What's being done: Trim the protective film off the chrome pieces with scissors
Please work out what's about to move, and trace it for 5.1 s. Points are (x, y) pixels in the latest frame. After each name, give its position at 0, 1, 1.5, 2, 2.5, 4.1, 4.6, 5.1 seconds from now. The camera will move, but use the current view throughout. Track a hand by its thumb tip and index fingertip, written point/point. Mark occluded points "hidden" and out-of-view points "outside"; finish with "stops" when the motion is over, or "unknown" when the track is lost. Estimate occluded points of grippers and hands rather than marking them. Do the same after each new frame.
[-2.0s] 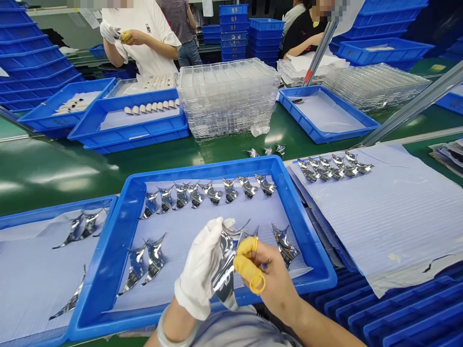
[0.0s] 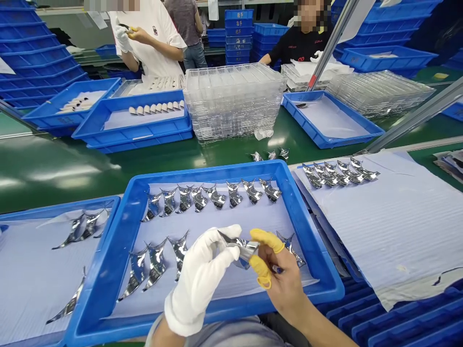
pointed chrome piece: (242, 249) (231, 278) (240, 248) (230, 252) (240, 248) (233, 277) (234, 276) (237, 282)
small blue trimming tool: (275, 268) (270, 277) (282, 276) (270, 302) hidden (273, 266) (275, 266) (278, 277)
left hand: (236, 245)/(235, 232) (234, 241)/(236, 237) (211, 236)/(220, 225) (203, 245)/(215, 242) (222, 264)/(230, 254) unknown
right hand: (250, 256)/(246, 242) (244, 273)/(248, 290) (254, 259)/(249, 269) (259, 276)/(240, 268) (251, 257)/(246, 267) (242, 257)/(249, 272) (247, 255)/(248, 270) (245, 269)/(250, 281)

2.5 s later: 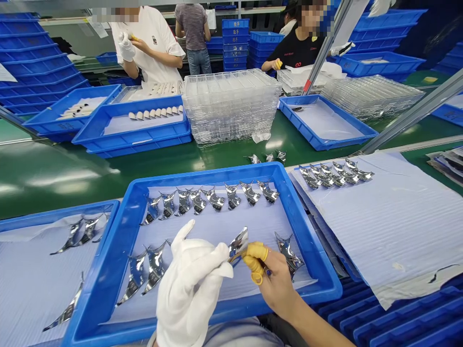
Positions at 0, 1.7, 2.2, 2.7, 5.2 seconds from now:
pointed chrome piece: (237, 247) (231, 276) (232, 274) (234, 280) (233, 267)
small blue trimming tool: hidden (269, 264) (271, 264) (274, 274) hidden
right hand: (249, 257)/(243, 266) (239, 256)/(247, 270) (244, 253)/(245, 269) (242, 267)/(247, 279) (246, 261)/(227, 252)

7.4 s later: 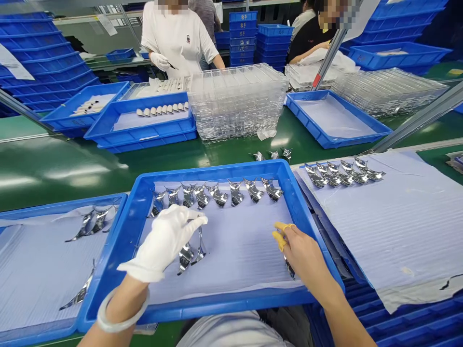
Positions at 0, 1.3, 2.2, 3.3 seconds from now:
pointed chrome piece: (289, 258) (247, 254) (237, 253) (235, 248)
small blue trimming tool: hidden (274, 262) (268, 270) (267, 286)
right hand: (280, 234)/(273, 228) (250, 255)/(247, 241) (246, 260)/(247, 278) (254, 264)/(240, 263)

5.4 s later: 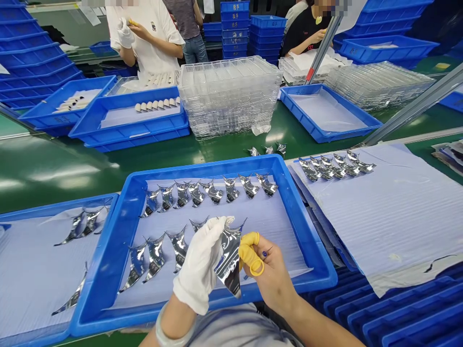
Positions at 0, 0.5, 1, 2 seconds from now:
pointed chrome piece: (229, 260) (224, 257) (227, 258) (220, 244)
small blue trimming tool: (264, 254) (258, 248) (264, 260) (255, 282)
right hand: (237, 246)/(244, 260) (234, 231)/(240, 252) (241, 256)/(239, 265) (244, 259)/(227, 256)

